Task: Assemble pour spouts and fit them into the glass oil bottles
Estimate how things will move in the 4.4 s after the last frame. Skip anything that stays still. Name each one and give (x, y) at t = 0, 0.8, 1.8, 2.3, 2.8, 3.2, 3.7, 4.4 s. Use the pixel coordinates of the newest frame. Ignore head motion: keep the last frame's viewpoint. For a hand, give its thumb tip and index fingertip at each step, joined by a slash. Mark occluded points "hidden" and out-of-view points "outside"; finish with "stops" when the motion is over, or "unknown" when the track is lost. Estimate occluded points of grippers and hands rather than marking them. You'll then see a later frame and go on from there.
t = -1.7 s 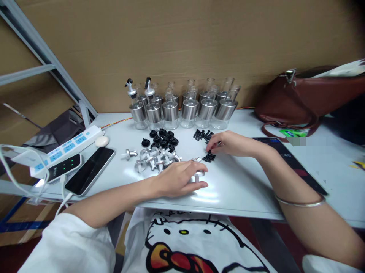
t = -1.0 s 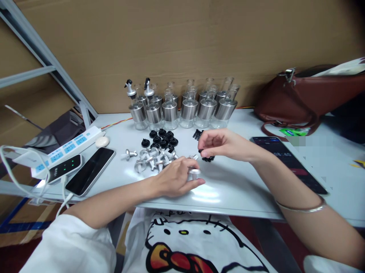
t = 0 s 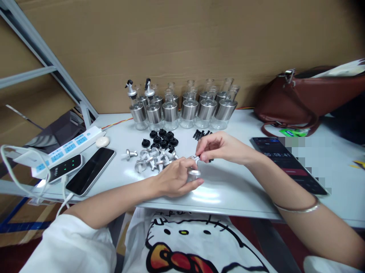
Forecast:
silver pour spout body: (194, 168) (193, 168) (196, 154) (199, 141) (199, 133) (192, 138) (191, 139) (190, 143)
black round stopper: hidden hidden hidden (164, 137) (168, 129) (185, 137) (185, 139) (184, 143)
left hand: (201, 182)/(197, 171) (202, 184)/(199, 173) (189, 162)/(189, 150) (166, 137)/(169, 136) (169, 129)/(171, 124) (184, 140)/(178, 136) (185, 144)/(183, 135) (185, 147)/(184, 142)
right hand: (199, 158)/(198, 158) (201, 158)/(188, 158) (196, 145)/(199, 147) (200, 134)/(203, 137) (202, 129)/(202, 131) (195, 139)/(200, 138) (193, 140)/(194, 138) (190, 145)/(193, 144)

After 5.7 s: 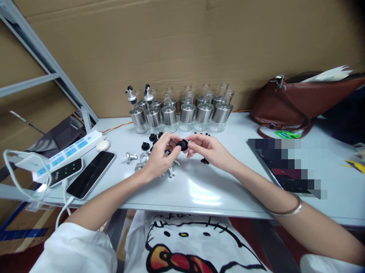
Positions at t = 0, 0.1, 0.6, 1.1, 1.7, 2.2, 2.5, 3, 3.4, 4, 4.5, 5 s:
silver pour spout body: (185, 145) (183, 145) (184, 147) (183, 145) (183, 148) (182, 153) (183, 153) (184, 149) (185, 143) (188, 144) (191, 152) (190, 149)
small black spout plug: hidden hidden hidden hidden hidden hidden hidden hidden hidden (184, 135) (187, 144) (187, 141)
black round stopper: (183, 145) (183, 145) (184, 148) (183, 147) (183, 150) (183, 155) (184, 154) (184, 151) (185, 146) (188, 153) (191, 162) (190, 159)
black spout lever cap: hidden hidden hidden hidden hidden hidden hidden hidden hidden hidden (207, 142) (201, 124)
left hand: (180, 146)/(182, 144) (179, 146)/(181, 142) (184, 152)/(181, 144) (184, 154)/(177, 143) (182, 156)/(179, 143) (181, 161)/(176, 151) (181, 160)/(174, 154) (182, 158)/(177, 148) (188, 156)/(187, 142) (187, 157)/(195, 151) (194, 167)/(198, 155) (191, 161)/(194, 151)
right hand: (185, 145)/(183, 144) (185, 146)/(184, 143) (187, 147)/(184, 147) (187, 152)/(179, 145) (188, 154)/(180, 148) (188, 161)/(182, 155) (188, 159)/(184, 155) (189, 158)/(183, 150) (186, 152)/(190, 146) (207, 127)/(202, 129) (208, 138)/(207, 141) (205, 128)/(205, 129)

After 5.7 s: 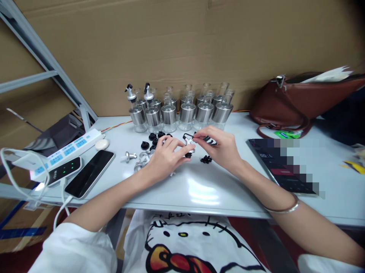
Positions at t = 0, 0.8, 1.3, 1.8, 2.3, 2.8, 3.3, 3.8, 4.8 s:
silver pour spout body: (189, 144) (188, 143) (194, 152) (194, 152) (195, 157) (193, 156) (194, 154) (196, 161) (211, 145)
black round stopper: (188, 155) (189, 154) (193, 163) (192, 162) (192, 167) (191, 165) (197, 160) (202, 165) (216, 148)
black spout lever cap: (188, 136) (187, 137) (193, 141) (193, 141) (194, 144) (193, 145) (189, 144) (187, 152) (202, 137)
left hand: (190, 157)/(193, 147) (189, 159)/(191, 146) (193, 167)/(198, 153) (192, 165)/(198, 154) (195, 174)/(196, 156) (193, 173)/(195, 157) (194, 168)/(190, 139) (188, 156)/(185, 151) (187, 155)/(186, 156)
right hand: (195, 138)/(194, 142) (190, 141)/(190, 140) (196, 142)/(190, 150) (194, 138)/(190, 149) (195, 144)/(191, 157) (199, 149)/(190, 149) (192, 142)/(188, 155) (187, 147)/(191, 166) (201, 134)/(187, 132)

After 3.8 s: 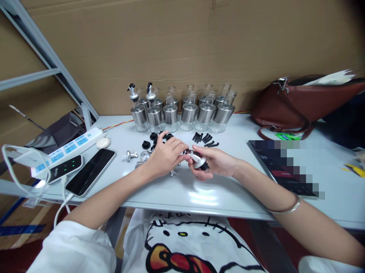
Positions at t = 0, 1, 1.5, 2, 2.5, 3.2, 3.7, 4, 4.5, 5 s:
silver pour spout body: (198, 161) (213, 145) (220, 148) (209, 155) (197, 134) (173, 80) (196, 79) (224, 113) (227, 126) (212, 136)
black round stopper: (204, 165) (218, 149) (225, 152) (212, 160) hidden hidden (199, 87) (206, 100) (225, 135) (209, 145)
black spout lever cap: (189, 152) (204, 137) (210, 137) hidden hidden (172, 73) (195, 65) (222, 95) (232, 107) (219, 118)
glass oil bottle with steel sleeve: (171, 115) (171, 115) (171, 115) (171, 115) (171, 115) (169, 115) (184, 112) (196, 150) (197, 167) (197, 168)
left hand: (190, 156)/(187, 151) (188, 155)/(187, 156) (185, 152)/(186, 153) (184, 152)/(185, 154) (185, 155)/(187, 156) (185, 156)/(188, 158) (181, 150)/(173, 132) (201, 175)/(181, 136) (203, 188)/(194, 147) (204, 187)/(199, 149)
right hand: (189, 147)/(192, 166) (203, 135)/(189, 132) (210, 131)/(205, 143) (196, 142)/(190, 145) (195, 138)/(189, 124) (173, 91)/(165, 90) (182, 96)/(186, 85) (200, 129)/(209, 117) (200, 157)/(226, 117) (197, 163)/(214, 126)

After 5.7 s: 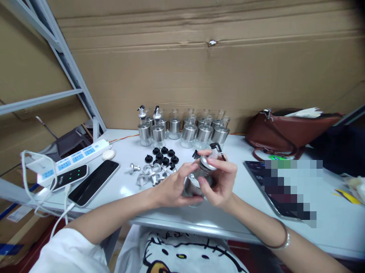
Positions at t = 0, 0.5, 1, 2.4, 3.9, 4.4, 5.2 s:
silver pour spout body: (209, 162) (206, 166) (207, 141) hidden (175, 117) stops
black spout lever cap: (216, 147) (212, 155) (207, 127) (171, 108) (174, 110) stops
glass oil bottle with steel sleeve: (196, 184) (196, 185) (197, 172) (172, 136) (175, 135) stops
silver pour spout body: hidden hidden hidden hidden (190, 158) (187, 162) (190, 173)
left hand: (202, 203)/(199, 166) (203, 204)/(200, 166) (200, 197)/(191, 159) (196, 199)/(208, 194) (194, 179)/(189, 169) (189, 169)/(179, 170) (183, 169)/(182, 173)
right hand: (199, 177)/(205, 164) (200, 178)/(203, 170) (197, 153)/(209, 123) (163, 123)/(159, 118) (196, 162)/(196, 161) (191, 167)/(192, 165) (206, 172)/(205, 175)

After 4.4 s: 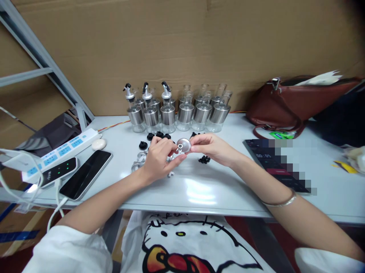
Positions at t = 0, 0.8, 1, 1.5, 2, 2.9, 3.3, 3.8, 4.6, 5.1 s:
silver pour spout body: (183, 146) (187, 158) (188, 159) (185, 163) (186, 164) (184, 167) (185, 167) (190, 156) (184, 158) (184, 156)
small black spout plug: hidden hidden (200, 152) (197, 146) (191, 155) (187, 158) (189, 160) (195, 148) (181, 146) (181, 145)
black spout lever cap: hidden hidden hidden hidden hidden hidden hidden hidden (207, 145) (197, 148)
left hand: (186, 154)/(175, 156) (179, 154)/(178, 159) (180, 156)/(179, 160) (179, 156)/(177, 163) (182, 158)/(179, 165) (184, 161)/(182, 165) (186, 162)/(183, 166) (190, 170)/(194, 155) (190, 165)/(190, 159) (188, 161)/(187, 159)
right hand: (189, 152)/(189, 149) (204, 155)/(203, 157) (201, 150)/(199, 154) (200, 147)/(198, 149) (190, 160)/(192, 156) (191, 160)/(188, 158) (190, 159)/(188, 158) (194, 150)/(193, 147) (215, 143)/(216, 144) (199, 147)/(200, 148)

